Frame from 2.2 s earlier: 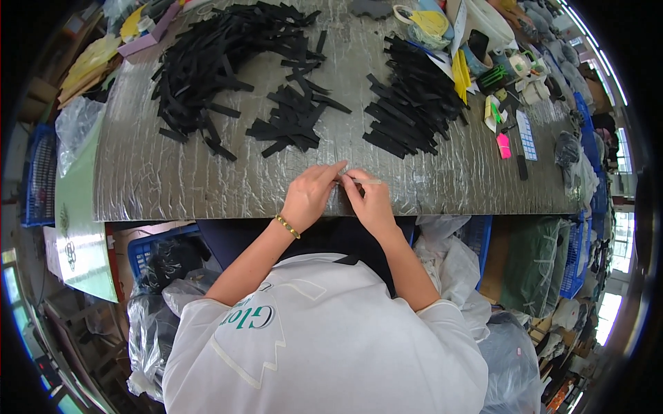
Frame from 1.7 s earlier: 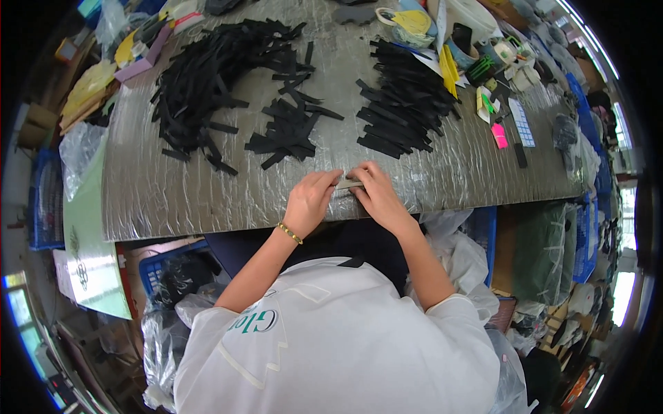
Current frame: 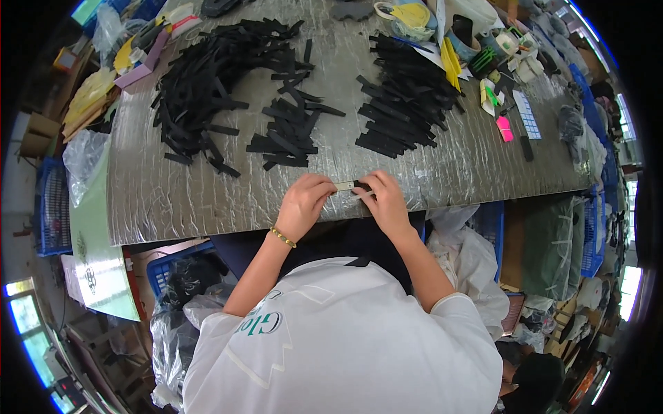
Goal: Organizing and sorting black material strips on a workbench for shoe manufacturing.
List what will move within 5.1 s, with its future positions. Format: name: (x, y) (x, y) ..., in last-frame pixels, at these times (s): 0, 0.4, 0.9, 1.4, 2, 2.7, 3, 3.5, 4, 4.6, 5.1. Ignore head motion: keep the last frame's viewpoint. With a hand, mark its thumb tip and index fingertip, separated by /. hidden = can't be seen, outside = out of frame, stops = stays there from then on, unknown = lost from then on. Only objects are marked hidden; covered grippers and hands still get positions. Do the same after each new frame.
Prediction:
small beige marking template: (341, 186) (345, 185) (349, 185) (349, 185) (349, 185) (341, 184) (343, 184) (333, 175) (266, 159) (330, 186) (333, 186)
thin silver marking pen: (364, 195) (365, 195) (383, 183) (379, 179) (382, 180) (365, 183) (348, 189) (355, 178) (336, 170) (346, 212) (354, 196)
black material strip: (359, 184) (359, 185) (364, 184) (365, 183) (362, 184) (349, 186) (342, 186) (332, 187) hidden hidden hidden
left hand: (328, 196)/(331, 189) (331, 197)/(340, 188) (332, 199)/(346, 188) (334, 199)/(349, 188) (335, 199)/(349, 189) (335, 191)/(346, 167) (335, 190)/(345, 169) (316, 186)/(315, 178) (259, 176)/(254, 170) (315, 196)/(316, 189) (320, 200)/(327, 191)
right hand: (356, 194)/(360, 186) (357, 191)/(361, 187) (395, 161)/(374, 170) (383, 168)/(370, 179) (366, 179)/(365, 181) (349, 186)/(348, 184) (353, 186)/(353, 183) (350, 184)/(349, 170) (335, 169)/(337, 158) (349, 193)/(346, 186) (345, 193)/(351, 186)

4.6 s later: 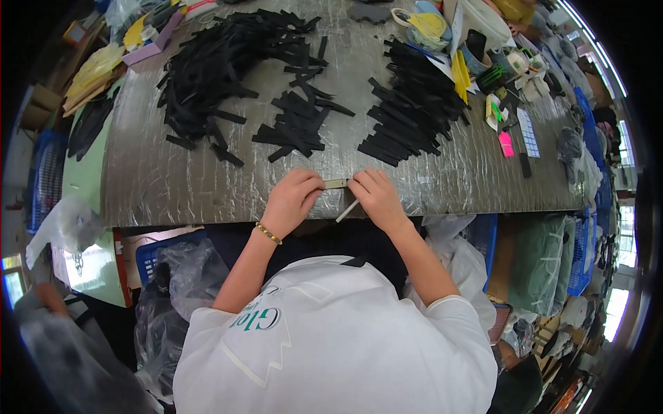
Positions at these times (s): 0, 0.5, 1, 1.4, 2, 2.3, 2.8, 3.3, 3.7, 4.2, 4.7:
small beige marking template: (334, 184) (337, 185) (339, 185) (340, 185) (340, 184) (334, 186) (337, 182) (302, 164) (271, 149) (318, 171) (337, 186)
thin silver marking pen: (347, 211) (356, 196) (376, 175) (377, 181) (372, 184) (358, 184) (343, 185) (346, 197) (337, 165) (337, 201) (354, 195)
black material strip: (347, 183) (351, 183) (359, 182) (351, 185) (351, 185) (345, 185) (335, 185) (325, 185) hidden hidden hidden
black material strip: hidden hidden hidden hidden hidden hidden hidden hidden hidden (327, 175) (352, 186)
left hand: (318, 192)/(320, 186) (323, 197)/(330, 189) (324, 198)/(340, 188) (326, 198)/(342, 188) (326, 197)/(341, 186) (327, 192)/(338, 168) (326, 190)/(335, 172) (293, 178)/(291, 170) (266, 167)/(261, 157) (303, 183)/(306, 173) (321, 196)/(328, 190)
right hand: (352, 193)/(350, 186) (347, 192)/(354, 186) (377, 172)/(368, 175) (358, 180)/(356, 182) (357, 184)/(357, 185) (342, 185)/(341, 185) (349, 185)/(348, 177) (344, 192)/(345, 179) (336, 167)/(341, 156) (341, 183)/(342, 177) (346, 194)/(352, 184)

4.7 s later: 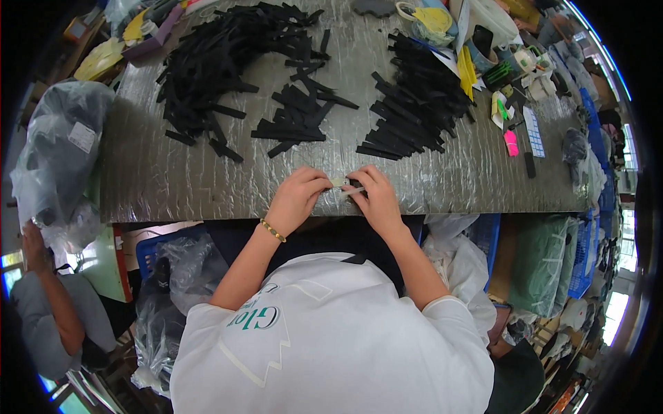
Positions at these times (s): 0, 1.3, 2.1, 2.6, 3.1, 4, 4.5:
small beige marking template: (337, 182) (338, 183) (332, 181) (337, 178) (303, 159) (334, 180) (338, 183)
thin silver marking pen: (353, 191) (373, 182) (359, 181) (346, 181) (351, 182) (354, 182) (359, 191)
black material strip: (352, 182) (350, 182) hidden hidden (326, 181) hidden hidden
black material strip: hidden hidden hidden hidden hidden (335, 186) (353, 180)
left hand: (320, 192)/(327, 186) (324, 196)/(341, 186) (326, 187)/(337, 164) (325, 188)/(335, 171) (290, 172)/(288, 167) (317, 188)/(319, 181) (324, 195)/(330, 188)
right hand: (346, 190)/(352, 180) (355, 181)/(355, 180) (339, 183)/(339, 182) (349, 183)/(349, 174) (345, 185)/(346, 175) (351, 186)/(353, 182) (351, 189)/(359, 180)

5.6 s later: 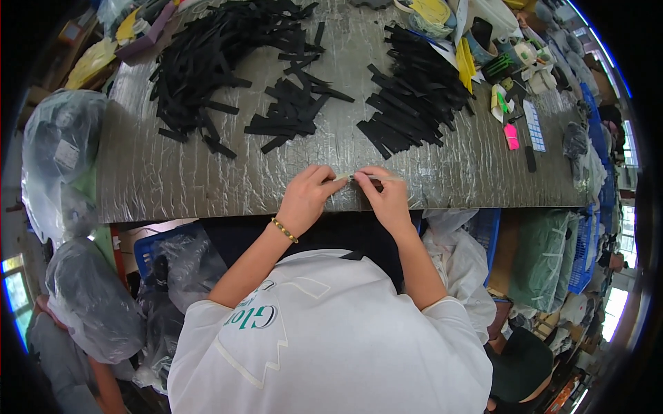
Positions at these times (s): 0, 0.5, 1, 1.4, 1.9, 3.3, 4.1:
small beige marking template: (342, 178) (342, 179) (335, 177) (338, 174) (302, 157) (335, 179) (341, 176)
thin silver marking pen: (378, 177) (376, 179) (358, 176) (347, 178) (345, 172) (347, 186) (360, 184)
black material strip: (353, 180) (353, 180) (344, 178) (336, 176) (327, 174) hidden hidden
black material strip: hidden hidden hidden hidden hidden (335, 172) (352, 177)
left hand: (327, 190)/(344, 182) (328, 189)/(345, 179) (327, 184)/(341, 162) (328, 183)/(338, 167) (287, 169)/(286, 164) (323, 187)/(326, 179) (325, 190)/(338, 177)
right hand: (358, 177)/(358, 175) (359, 179)/(359, 177) (340, 179)/(340, 176) (356, 179)/(351, 169) (347, 175)/(349, 165) (343, 188)/(343, 172) (354, 181)/(359, 178)

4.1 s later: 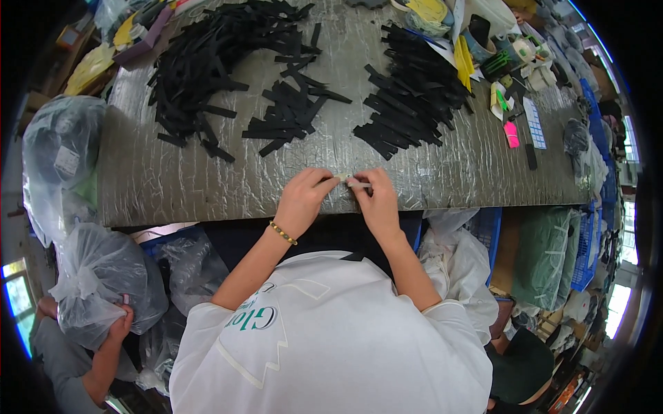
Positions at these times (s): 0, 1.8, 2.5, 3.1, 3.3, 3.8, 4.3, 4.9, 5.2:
small beige marking template: (340, 178) hidden (306, 156) (267, 145) (270, 148) (337, 180) stops
thin silver marking pen: (359, 185) (356, 177) (346, 178) (311, 146) (319, 161) (356, 193) (359, 191) (378, 177) (377, 176)
black material strip: (351, 179) hidden (322, 176) hidden hidden hidden hidden hidden hidden
black material strip: hidden hidden hidden (308, 134) (313, 140) (352, 177) stops
left hand: (325, 192)/(337, 179) (325, 184)/(336, 154) (294, 171)/(294, 163) (257, 164)/(254, 157) (262, 166)/(260, 158) (321, 189)/(326, 184) (324, 190)/(334, 183) (322, 194)/(342, 182) (322, 193)/(342, 183)
right hand: (353, 183)/(358, 180) (342, 179)/(341, 176) (343, 181)/(341, 164) (310, 144)/(312, 135) (330, 151)/(329, 143) (350, 186)/(354, 175) (350, 186)/(356, 181) (359, 176)/(358, 177) (357, 176)/(357, 175)

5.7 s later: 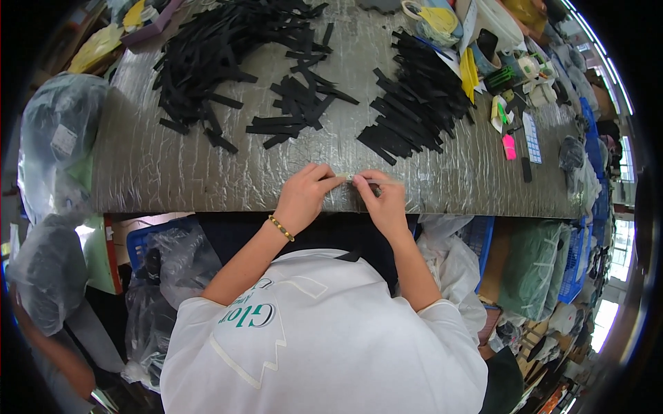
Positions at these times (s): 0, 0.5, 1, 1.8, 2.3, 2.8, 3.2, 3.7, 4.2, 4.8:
small beige marking template: (341, 178) (334, 177) (337, 172) (316, 175) (278, 150) (324, 176) (331, 179) (338, 182) (343, 180) (345, 180)
thin silver marking pen: (374, 181) (354, 178) (346, 175) (345, 148) (315, 177) (352, 191) (339, 196) (354, 204) (360, 197) (387, 181)
black material strip: (350, 180) (339, 179) (328, 177) hidden hidden hidden hidden hidden hidden hidden
black material strip: hidden hidden hidden hidden (297, 153) (328, 171) (320, 151) stops
black material strip: hidden hidden hidden hidden (294, 157) (328, 177) (315, 165) (357, 186) (357, 182) (360, 180)
left hand: (325, 189)/(343, 179) (327, 183)/(343, 159) (323, 180)/(329, 170) (302, 181)/(299, 175) (262, 168)/(262, 165) (306, 181)/(311, 175) (275, 164)/(279, 153) (320, 191)/(329, 184) (321, 194)/(339, 182) (326, 195)/(344, 183)
right hand: (355, 180)/(356, 177) (341, 177)/(342, 175) (349, 180)/(348, 168) (344, 146)/(347, 133) (323, 155)/(320, 148) (345, 182)/(346, 176) (346, 171)/(344, 163) (348, 193)/(352, 182) (351, 188)/(359, 184) (379, 172)/(368, 178)

